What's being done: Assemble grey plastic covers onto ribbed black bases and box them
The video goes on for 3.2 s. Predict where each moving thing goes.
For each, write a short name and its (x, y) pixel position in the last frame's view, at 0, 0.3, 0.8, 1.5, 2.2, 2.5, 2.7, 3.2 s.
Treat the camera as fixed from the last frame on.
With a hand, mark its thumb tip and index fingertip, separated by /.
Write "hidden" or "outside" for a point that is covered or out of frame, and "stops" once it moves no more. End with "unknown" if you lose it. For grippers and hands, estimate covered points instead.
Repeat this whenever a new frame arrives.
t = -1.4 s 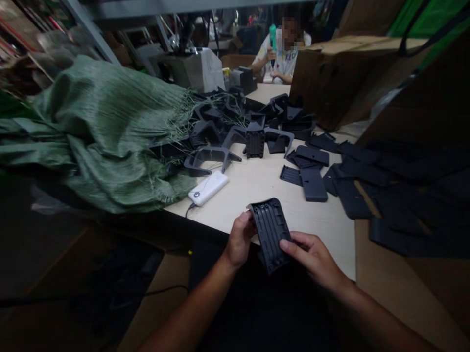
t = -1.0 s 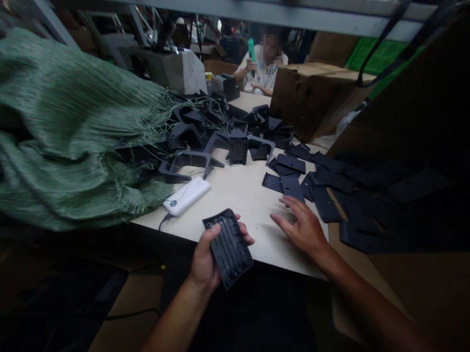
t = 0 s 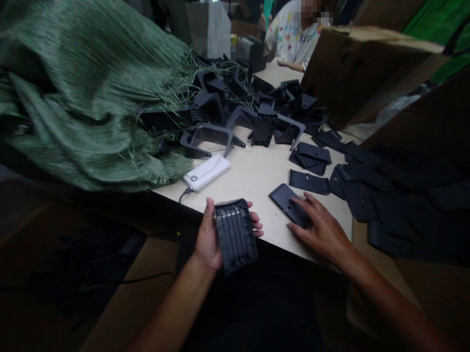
ribbed black plastic base: (236, 235) (234, 229) (231, 224) (234, 221) (236, 231) (238, 245) (243, 250) (255, 238)
grey plastic cover with keyhole: (290, 205) (285, 201) (244, 221) (249, 230) (246, 245) (246, 258) (250, 265) (258, 249)
left hand: (211, 196)/(251, 205) (205, 197)/(240, 196) (214, 194)/(243, 194) (230, 204)/(255, 197) (233, 200)/(239, 205) (237, 208)/(241, 214) (254, 239)/(237, 249) (238, 211)/(227, 233)
right hand: (292, 223)/(292, 201) (287, 219)/(285, 199) (246, 252)/(246, 219) (259, 228)/(257, 206) (244, 245)/(241, 232) (242, 258)/(245, 253) (238, 266)/(242, 259) (260, 221)/(258, 233)

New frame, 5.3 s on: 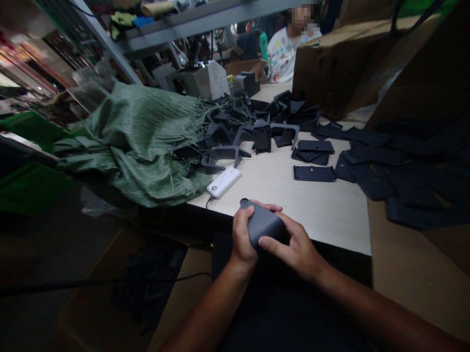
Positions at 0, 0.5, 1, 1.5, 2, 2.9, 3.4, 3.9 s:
ribbed black plastic base: (257, 220) (265, 232) (263, 232) (259, 224) (252, 204) (114, 196) hidden hidden
grey plastic cover with keyhole: (266, 227) (274, 240) (272, 239) (265, 222) (257, 201) (121, 211) hidden hidden
right hand: (259, 239)/(256, 214) (261, 264)/(259, 220) (265, 259)/(260, 221) (270, 208)/(271, 225) (256, 181)/(262, 197) (251, 189)/(252, 196) stops

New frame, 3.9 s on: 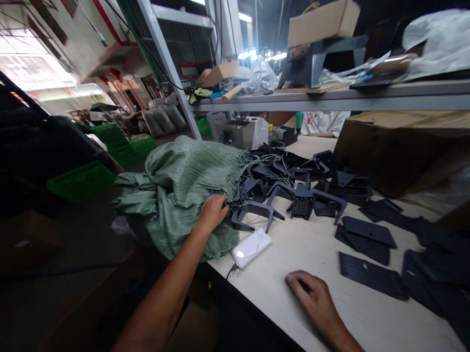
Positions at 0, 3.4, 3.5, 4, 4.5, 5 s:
ribbed black plastic base: hidden (183, 252) (221, 259) (288, 297) (288, 291) (289, 278)
grey plastic cover with keyhole: (371, 275) (364, 268) (366, 271) (356, 259) (337, 264) (317, 281)
left hand: (228, 206)/(231, 201) (184, 235)/(202, 219) (213, 240)/(231, 225) (273, 257)/(310, 269) (267, 253)/(299, 260) (272, 248)/(292, 244)
right hand: (289, 278)/(285, 284) (360, 274)/(356, 248) (369, 282)/(362, 254) (361, 273)/(352, 261) (342, 280)/(342, 254) (323, 313)/(322, 273)

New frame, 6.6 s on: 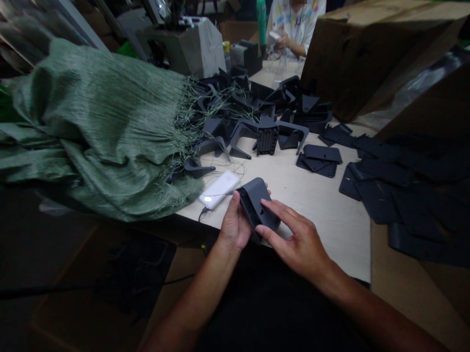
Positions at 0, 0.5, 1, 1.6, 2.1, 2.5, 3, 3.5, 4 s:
ribbed black plastic base: (249, 211) (248, 205) (246, 207) (245, 209) (245, 210) (245, 214) (256, 222) (262, 224) (246, 195)
grey plastic cover with keyhole: (261, 205) (259, 207) (258, 212) (257, 223) (255, 219) (254, 221) (261, 224) (265, 229) (249, 193)
left hand: (236, 188)/(256, 184) (241, 190)/(257, 186) (241, 199)/(260, 187) (235, 183)/(246, 182) (237, 178)/(240, 183) (235, 180)/(238, 185) (233, 180)/(238, 179) (251, 197)/(248, 213) (230, 189)/(231, 199)
right hand: (261, 229)/(262, 202) (257, 233)/(258, 205) (260, 222)/(267, 204) (255, 217)/(253, 213) (251, 225)/(254, 215) (245, 238)/(251, 213) (274, 211)/(272, 216) (268, 205)/(279, 222) (282, 187)/(278, 192)

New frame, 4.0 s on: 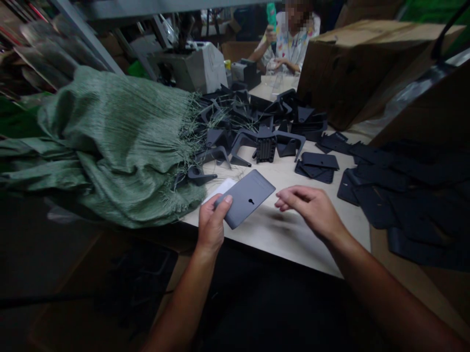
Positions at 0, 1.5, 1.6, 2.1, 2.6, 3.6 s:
ribbed black plastic base: (246, 200) (256, 226) (255, 225) (251, 226) (252, 228) (274, 254)
grey plastic cover with keyhole: (248, 198) (264, 232) (262, 231) (259, 235) (260, 237) (277, 258)
left hand: (230, 195)/(231, 205) (251, 205)/(255, 208) (250, 205)/(255, 209) (243, 206)/(251, 212) (244, 209)/(250, 214) (256, 232)/(256, 246)
right hand: (278, 192)/(276, 197) (256, 242)/(257, 240) (255, 245)/(258, 242) (250, 253)/(250, 238) (250, 256)/(250, 240) (276, 240)/(275, 247)

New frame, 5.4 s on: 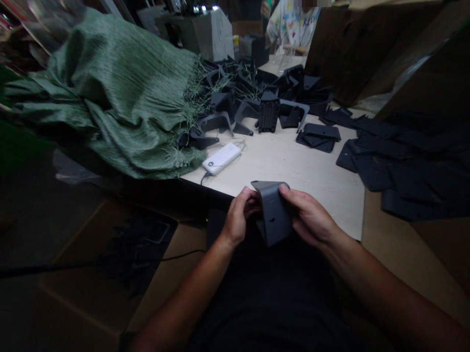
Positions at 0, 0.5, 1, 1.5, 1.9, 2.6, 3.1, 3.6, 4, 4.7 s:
ribbed black plastic base: (267, 208) (258, 213) (85, 258) hidden hidden hidden hidden hidden hidden hidden
grey plastic cover with keyhole: (276, 214) (260, 213) (82, 254) hidden hidden hidden hidden hidden hidden hidden
ribbed black plastic base: (268, 115) (268, 115) (268, 115) (268, 115) (268, 115) (268, 115) (268, 115) (268, 115) (268, 115) (274, 138)
left hand: (249, 190)/(262, 200) (253, 223)/(254, 227) (155, 220)/(170, 209) (228, 215)/(240, 212) (238, 208)/(248, 208) (292, 213)/(291, 208) (282, 173)/(283, 173) (270, 140)/(265, 140) (265, 115)/(260, 116) (272, 122)/(272, 131)
right hand: (279, 186)/(265, 197) (261, 184)/(257, 195) (285, 160)/(274, 169) (292, 170)/(291, 172) (290, 170)/(288, 170) (293, 172)/(289, 173) (288, 166)/(290, 166) (288, 165)/(289, 168) (290, 167)/(287, 169) (287, 167)/(285, 170)

